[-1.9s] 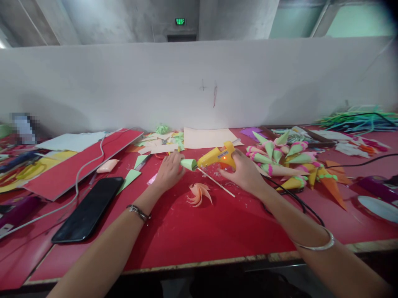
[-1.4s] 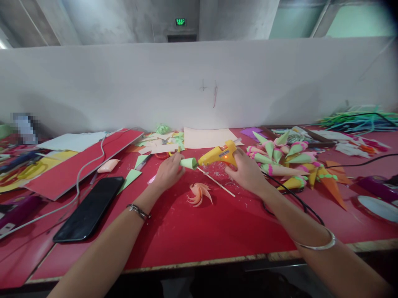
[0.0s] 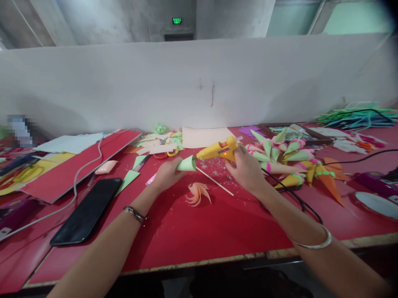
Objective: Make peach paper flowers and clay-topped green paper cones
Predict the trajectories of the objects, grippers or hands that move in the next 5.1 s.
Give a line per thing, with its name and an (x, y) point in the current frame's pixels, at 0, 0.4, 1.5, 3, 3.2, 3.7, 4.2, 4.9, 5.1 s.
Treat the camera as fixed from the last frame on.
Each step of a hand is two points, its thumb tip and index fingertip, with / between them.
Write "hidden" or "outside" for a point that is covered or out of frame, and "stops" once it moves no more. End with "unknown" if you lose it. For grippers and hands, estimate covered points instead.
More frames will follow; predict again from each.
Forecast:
yellow hot glue gun: (220, 150) (220, 151) (220, 148) (227, 155) stops
peach paper flower: (198, 194) (198, 194) (198, 194) (198, 194) (198, 194) (199, 191) (202, 188) (196, 174) (194, 174)
left hand: (184, 171)/(182, 168) (184, 173)/(183, 173) (186, 176)/(181, 177) (178, 178)/(177, 166) (179, 176)/(180, 158) (188, 167)/(191, 156) (209, 198)/(213, 177) (201, 180)/(201, 171) (200, 179)/(198, 170)
right hand: (226, 159)/(228, 149) (223, 160)/(227, 146) (228, 159)/(227, 150) (200, 183)/(197, 179) (195, 187)/(194, 185) (199, 180)/(197, 183) (204, 176)/(201, 178) (206, 179)/(200, 168) (205, 181)/(199, 168)

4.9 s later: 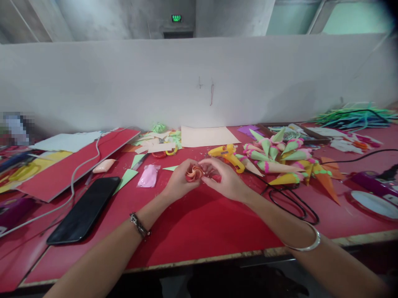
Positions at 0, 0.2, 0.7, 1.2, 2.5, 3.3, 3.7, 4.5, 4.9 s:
peach paper flower: (195, 173) (193, 173) (196, 179) (198, 181) (201, 183) (203, 167) (204, 166) (202, 172) (198, 176)
left hand: (199, 178)/(199, 170) (199, 178)/(196, 169) (205, 187)/(203, 167) (206, 191)/(204, 160) (208, 194)/(208, 164) (201, 176)/(201, 159) (200, 174)/(202, 156) (200, 180)/(207, 167) (205, 181)/(204, 177)
right hand: (204, 178)/(199, 166) (204, 179)/(197, 167) (197, 189)/(192, 175) (193, 188)/(192, 178) (195, 189)/(194, 187) (203, 174)/(202, 167) (203, 172)/(204, 165) (200, 180)/(199, 167) (198, 185)/(195, 170)

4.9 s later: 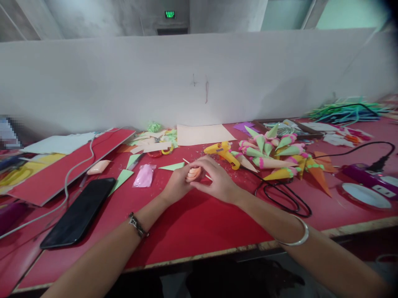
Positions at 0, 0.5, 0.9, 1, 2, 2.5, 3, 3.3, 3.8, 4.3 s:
left hand: (200, 179)/(199, 175) (201, 180)/(199, 175) (196, 179)/(195, 176) (196, 179)/(195, 176) (197, 175)/(196, 177) (197, 175)/(195, 178) (197, 178)/(199, 178) (199, 182)/(199, 174) (185, 181)/(184, 158) (181, 170)/(180, 158)
right hand: (192, 183)/(190, 169) (191, 181)/(188, 169) (189, 182)/(186, 172) (190, 181)/(186, 171) (197, 172)/(189, 172) (197, 171)/(191, 170) (190, 183)/(186, 164) (193, 179)/(190, 174) (197, 172)/(197, 167) (198, 172)/(191, 166)

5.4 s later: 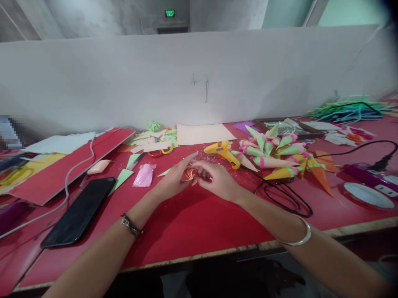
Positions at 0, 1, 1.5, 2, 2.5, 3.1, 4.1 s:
peach paper flower: (191, 174) (199, 169) (194, 173) (198, 170) (197, 173) (193, 176) (195, 170)
left hand: (193, 178)/(198, 155) (196, 173)/(197, 170) (197, 176)/(200, 170) (200, 181)/(202, 169) (200, 180)/(206, 162) (195, 185)/(198, 183) (196, 175)/(195, 162)
right hand: (198, 179)/(190, 170) (202, 173)/(195, 163) (200, 178)/(191, 167) (204, 172)/(199, 167) (202, 170)/(201, 167) (199, 180)/(192, 172) (202, 170)/(203, 169)

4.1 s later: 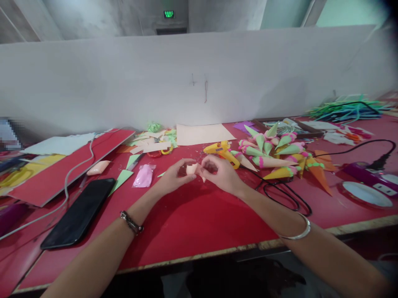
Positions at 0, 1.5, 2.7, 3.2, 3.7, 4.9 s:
left hand: (195, 175)/(195, 163) (198, 177)/(198, 179) (193, 175)/(194, 177) (193, 171)/(193, 165) (196, 174)/(199, 162) (195, 169)/(191, 171)
right hand: (201, 170)/(203, 169) (197, 173)/(200, 168) (197, 178)/(196, 174) (199, 176)/(194, 166) (199, 173)/(196, 165) (197, 175)/(194, 170)

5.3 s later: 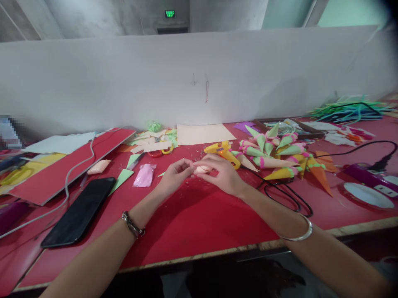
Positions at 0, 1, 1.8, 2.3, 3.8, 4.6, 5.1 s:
light green paper cone: (162, 174) (162, 174) (162, 174) (178, 170) (190, 168) stops
left hand: (197, 168)/(194, 168) (197, 169)/(196, 169) (196, 173)/(197, 167) (184, 161)/(186, 158) (192, 174)/(190, 162) (195, 177)/(192, 163) (193, 178)/(192, 171)
right hand: (199, 174)/(193, 167) (200, 174)/(193, 169) (201, 172)/(197, 169) (202, 171)/(197, 168) (201, 166)/(202, 163) (201, 166)/(200, 163) (198, 176)/(196, 163)

